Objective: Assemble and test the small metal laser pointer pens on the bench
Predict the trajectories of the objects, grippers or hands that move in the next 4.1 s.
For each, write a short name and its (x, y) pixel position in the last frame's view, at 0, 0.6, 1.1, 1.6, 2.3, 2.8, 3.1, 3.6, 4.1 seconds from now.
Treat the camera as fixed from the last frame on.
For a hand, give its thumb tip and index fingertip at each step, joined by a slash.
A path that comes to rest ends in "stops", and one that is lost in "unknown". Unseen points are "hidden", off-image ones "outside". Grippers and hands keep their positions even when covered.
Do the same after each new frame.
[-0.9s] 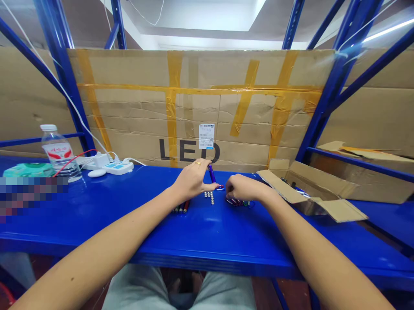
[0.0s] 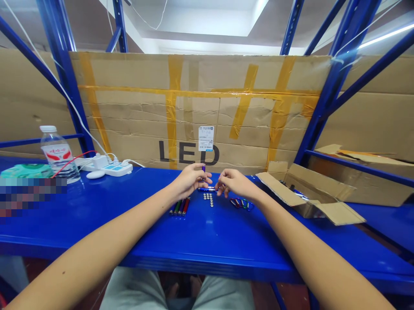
blue laser pointer barrel: (204, 171) (203, 173) (204, 173) (209, 174) (210, 172) (209, 171) (211, 175) (214, 175) (213, 178)
blue pen end section: (217, 183) (211, 174) (212, 175) (216, 172) (216, 172) (218, 176) (216, 178) hidden hidden
left hand: (208, 176)/(206, 164) (211, 175)/(208, 169) (212, 175)/(208, 169) (212, 177)/(215, 172) (211, 173)/(210, 168) (205, 170)/(206, 167) (211, 176)/(213, 172) (190, 154)/(206, 160) (186, 154)/(203, 161)
right hand: (218, 179)/(219, 181) (212, 181)/(205, 170) (215, 182)/(207, 175) (218, 173)/(212, 169) (217, 175)/(212, 170) (216, 181)/(216, 176) (214, 181)/(210, 184) (217, 177)/(213, 180) (218, 180)/(214, 184)

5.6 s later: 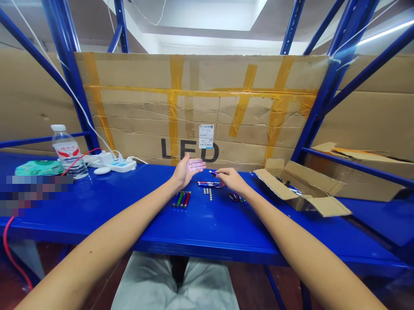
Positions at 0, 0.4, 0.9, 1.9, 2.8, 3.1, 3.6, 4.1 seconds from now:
left hand: (188, 152)/(203, 159) (189, 152)/(204, 159) (189, 152)/(204, 160) (189, 152)/(203, 161) (189, 152)/(203, 161) (190, 152)/(203, 162) (192, 153)/(205, 164) (203, 174)/(205, 173)
right hand: (217, 176)/(212, 178) (217, 175)/(213, 178) (217, 175)/(214, 180) (218, 173)/(216, 178) (217, 174)/(214, 178) (218, 174)/(214, 176) (217, 171)/(213, 171) (212, 176)/(208, 169)

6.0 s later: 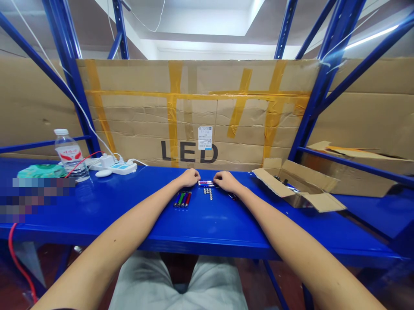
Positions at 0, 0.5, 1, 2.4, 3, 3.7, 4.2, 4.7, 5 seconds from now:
red laser pointer barrel: (188, 199) (188, 199) hidden (217, 178) (214, 183) stops
silver button battery: hidden hidden (213, 201) (210, 197) (213, 183) hidden hidden hidden hidden
left hand: (200, 178)/(201, 181) (190, 187)/(190, 189) (193, 191)/(190, 191) (208, 198)/(210, 200) (212, 184)/(212, 185) (209, 193)/(215, 194) (208, 197)/(210, 200) (212, 183)/(216, 184) (214, 184)/(218, 184)
right hand: (215, 180)/(213, 183) (198, 192)/(192, 195) (193, 205)/(194, 208) (219, 182)/(220, 184) (216, 190)/(218, 191) (222, 186)/(216, 187) (221, 189)/(220, 191) (218, 191)/(218, 192) (217, 189)/(216, 191)

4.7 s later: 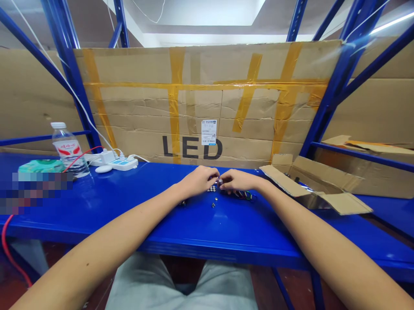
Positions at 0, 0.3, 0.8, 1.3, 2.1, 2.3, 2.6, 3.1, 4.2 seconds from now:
red laser pointer barrel: (220, 182) (221, 181) (221, 183) (220, 181) (219, 180) (218, 176) (213, 175) (213, 173) (215, 170)
silver button battery: (213, 205) (213, 205) (213, 205) (213, 205) (210, 204) (214, 175) hidden hidden hidden
left hand: (216, 179)/(220, 181) (218, 181)/(222, 181) (215, 198)/(218, 202) (218, 182)/(221, 183) (214, 206)/(213, 204) (218, 182)/(216, 178) (216, 176)/(215, 175) (213, 174)/(211, 175) (213, 172)/(219, 167)
right hand: (222, 189)/(222, 190) (221, 187)/(220, 189) (226, 190)/(222, 191) (221, 188)/(221, 190) (220, 185)/(222, 188) (217, 180)/(222, 184) (213, 178)/(210, 182) (216, 174)/(220, 173) (217, 173)/(218, 175)

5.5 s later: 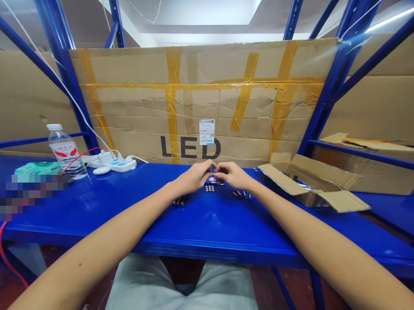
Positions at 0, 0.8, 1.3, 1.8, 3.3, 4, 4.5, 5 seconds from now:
red laser pointer barrel: (213, 171) (209, 161) (201, 157) (195, 169) (208, 170) (206, 177) (205, 178) (210, 164)
red pen end section: hidden hidden hidden (219, 180) (215, 173) (214, 169) (212, 168) (222, 160)
left hand: (212, 173)/(216, 171) (200, 158)/(202, 159) (193, 155)/(192, 154) (202, 160)/(202, 159) (210, 168)/(210, 171) (212, 173)/(211, 160) (215, 170)/(215, 163) (205, 163)/(206, 166)
right hand: (215, 175)/(216, 177) (229, 182)/(237, 184) (234, 196)/(234, 195) (220, 181)/(219, 180) (211, 166)/(216, 169) (217, 167)/(219, 171) (214, 169)/(217, 175) (225, 160)/(226, 163)

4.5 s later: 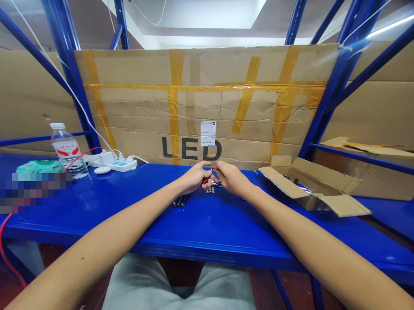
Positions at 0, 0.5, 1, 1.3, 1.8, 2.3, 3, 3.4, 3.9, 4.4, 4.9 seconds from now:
red laser pointer barrel: (206, 179) (211, 166) (212, 166) (212, 168) (214, 170) (212, 172) stops
red pen end section: (213, 170) (223, 162) (222, 166) (222, 174) (223, 176) (222, 181) hidden hidden hidden hidden hidden
left hand: (216, 171)/(216, 165) (206, 164)/(207, 168) (209, 167)/(209, 164) (209, 165)/(211, 164) (200, 154)/(209, 163) (192, 150)/(207, 159) stops
right hand: (215, 170)/(218, 176) (226, 162)/(227, 165) (224, 164)/(226, 168) (216, 169)/(216, 174) (218, 172)/(217, 177) (214, 173)/(218, 180) stops

